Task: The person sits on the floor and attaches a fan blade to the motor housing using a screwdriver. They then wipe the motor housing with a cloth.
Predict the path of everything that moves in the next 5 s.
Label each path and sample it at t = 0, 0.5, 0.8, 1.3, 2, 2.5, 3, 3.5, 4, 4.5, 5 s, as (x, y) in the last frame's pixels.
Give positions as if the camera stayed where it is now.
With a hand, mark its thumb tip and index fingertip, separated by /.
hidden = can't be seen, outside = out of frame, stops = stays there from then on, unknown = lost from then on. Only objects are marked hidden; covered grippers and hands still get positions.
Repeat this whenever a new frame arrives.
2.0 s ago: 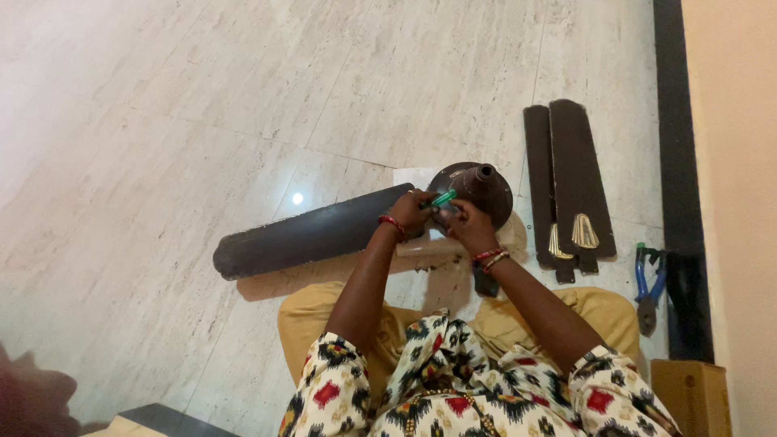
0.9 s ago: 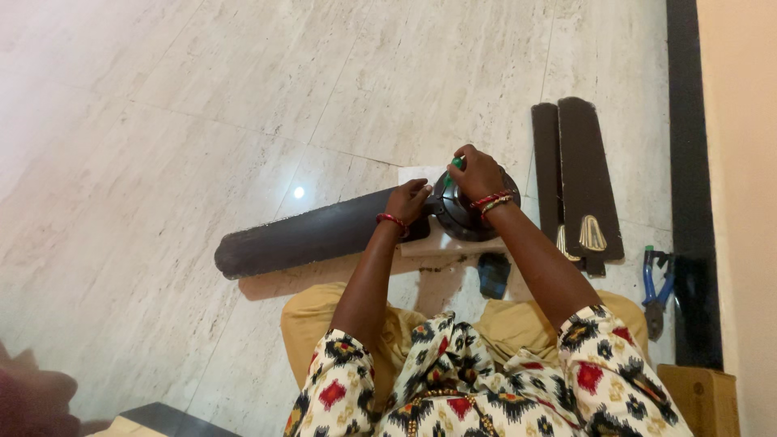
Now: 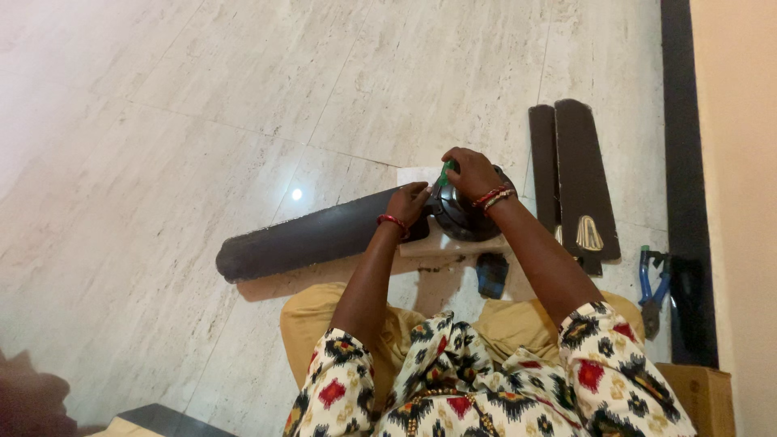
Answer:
left hand: (430, 189)/(424, 186) (431, 190)/(426, 185) (435, 190)/(426, 172) (437, 182)/(431, 156) (442, 183)/(440, 162) (441, 182)/(441, 164) (441, 182)/(440, 164) (441, 182)/(441, 164) (441, 184)/(437, 157) stops

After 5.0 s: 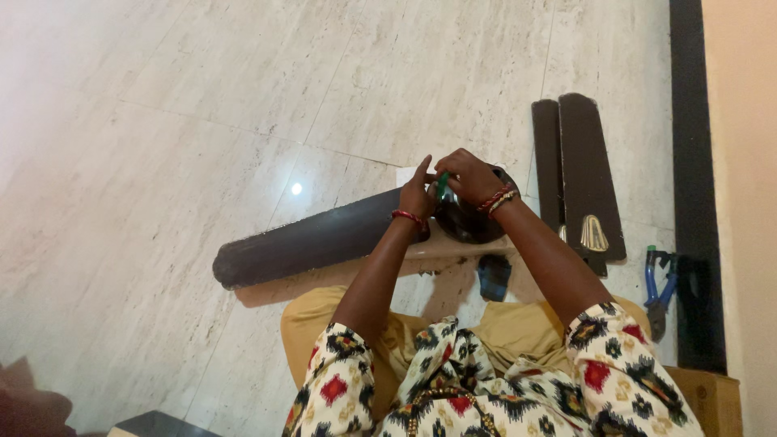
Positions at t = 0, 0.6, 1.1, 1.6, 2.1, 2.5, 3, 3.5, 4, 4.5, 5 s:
right hand: (447, 180)/(440, 174) (450, 178)/(445, 174) (449, 178)/(445, 173) (447, 178)/(442, 174) (444, 182)/(435, 175) (438, 176)/(453, 168) (445, 172)/(446, 165) (444, 178)/(430, 173) (436, 176)/(447, 169) (441, 184)/(434, 178) (433, 187)/(436, 166)

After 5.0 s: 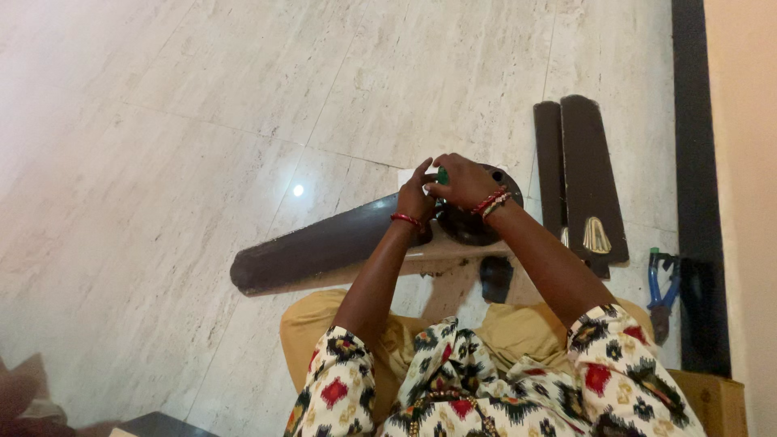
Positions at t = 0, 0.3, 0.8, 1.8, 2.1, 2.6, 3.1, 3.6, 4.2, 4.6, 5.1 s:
left hand: (435, 191)/(429, 157) (441, 187)/(431, 159) (440, 188)/(433, 161) (441, 188)/(437, 175) (442, 185)/(436, 168) (441, 187)/(436, 170) (440, 185)/(437, 176) (437, 181)/(431, 166) (438, 181)/(431, 169) stops
right hand: (433, 188)/(437, 167) (436, 175)/(449, 167) (443, 180)/(431, 174) (438, 180)/(441, 163) (440, 176)/(436, 168) (441, 179)/(435, 170) (441, 170)/(445, 164) stops

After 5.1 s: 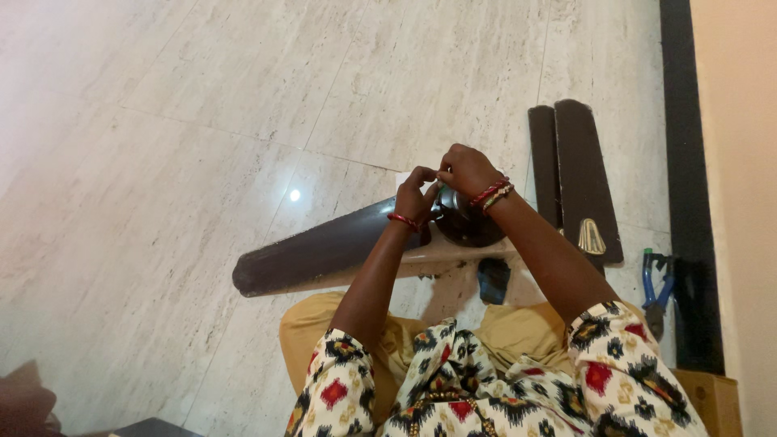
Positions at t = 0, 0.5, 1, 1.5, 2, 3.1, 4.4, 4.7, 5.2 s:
green-handled screwdriver: (439, 180) (441, 174) (445, 180) (433, 176) (403, 158) (440, 199) (445, 254) (438, 278) (438, 278)
left hand: (441, 183)/(433, 174) (442, 184)/(439, 171) (441, 185)/(435, 177) (433, 178)/(430, 168) (395, 162)/(401, 153) (434, 205)/(439, 186) (427, 237)/(424, 206) (414, 253)/(409, 193) (407, 249)/(407, 192)
right hand: (440, 175)/(446, 173) (435, 175)/(445, 165) (449, 178)/(444, 173) (438, 164)/(441, 156) (439, 199)/(435, 198) (452, 275)/(451, 274) (455, 269)/(456, 267) (454, 281)/(458, 279) (453, 276)/(458, 271)

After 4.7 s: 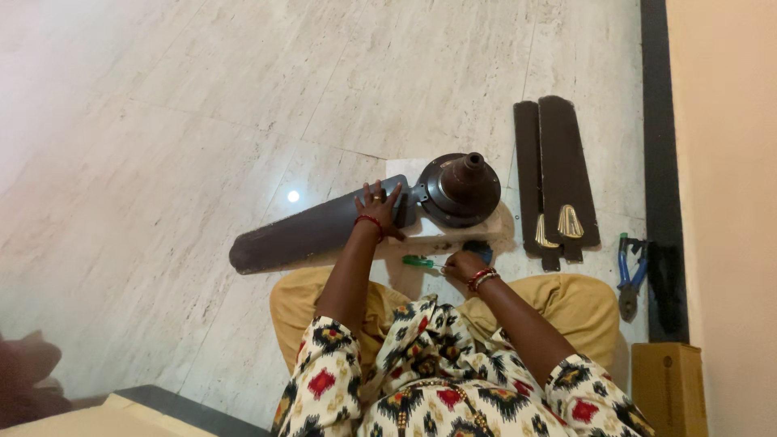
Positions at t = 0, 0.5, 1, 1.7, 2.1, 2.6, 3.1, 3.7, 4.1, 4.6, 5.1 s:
dark brown fan blade: (323, 227) (319, 226) (331, 224) (363, 182) (527, 121) (610, 131) (576, 155) (547, 153) (547, 157) (544, 159) (542, 161)
left hand: (404, 242)/(399, 183) (397, 238)/(398, 182) (408, 234)/(412, 175) (432, 258)/(488, 208) (443, 214)/(442, 164) (411, 226)/(400, 201) stops
right hand: (444, 271)/(448, 270) (442, 266)/(448, 262) (437, 243)/(438, 240) (487, 231)/(468, 227) (592, 215)/(577, 199) (608, 199)/(627, 166) (574, 219)/(576, 188) (561, 227)/(553, 194) (560, 243)/(552, 201) (560, 248)/(551, 205) (559, 248)/(548, 208)

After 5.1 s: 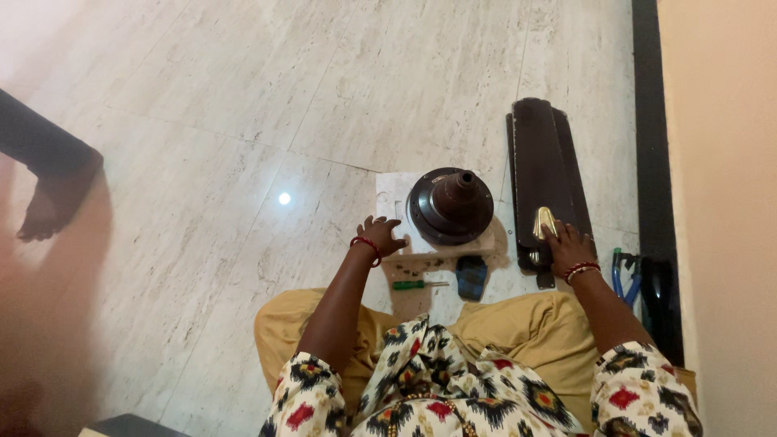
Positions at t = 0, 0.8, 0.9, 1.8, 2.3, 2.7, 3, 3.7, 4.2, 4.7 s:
dark blue cloth: (471, 277) (471, 277) (471, 277) (471, 277) (471, 277) (471, 277) (467, 272) (473, 258) (468, 256) (478, 249)
left hand: (405, 244)/(399, 221) (406, 248)/(385, 224) (405, 254)/(385, 231) (396, 257)/(389, 232) (400, 260)/(388, 230) (406, 255)/(388, 222) (409, 251)/(393, 225) (406, 281)/(406, 274) (417, 235)/(410, 223) (398, 249)/(387, 251)
right hand: (555, 265)/(543, 224) (500, 254)/(514, 211) (484, 251)/(503, 204) (456, 251)/(486, 202) (448, 247)/(483, 209) (472, 256)/(485, 250) (469, 274)/(485, 258) (475, 257)/(481, 245) (469, 257)/(477, 247) (486, 239)/(493, 220)

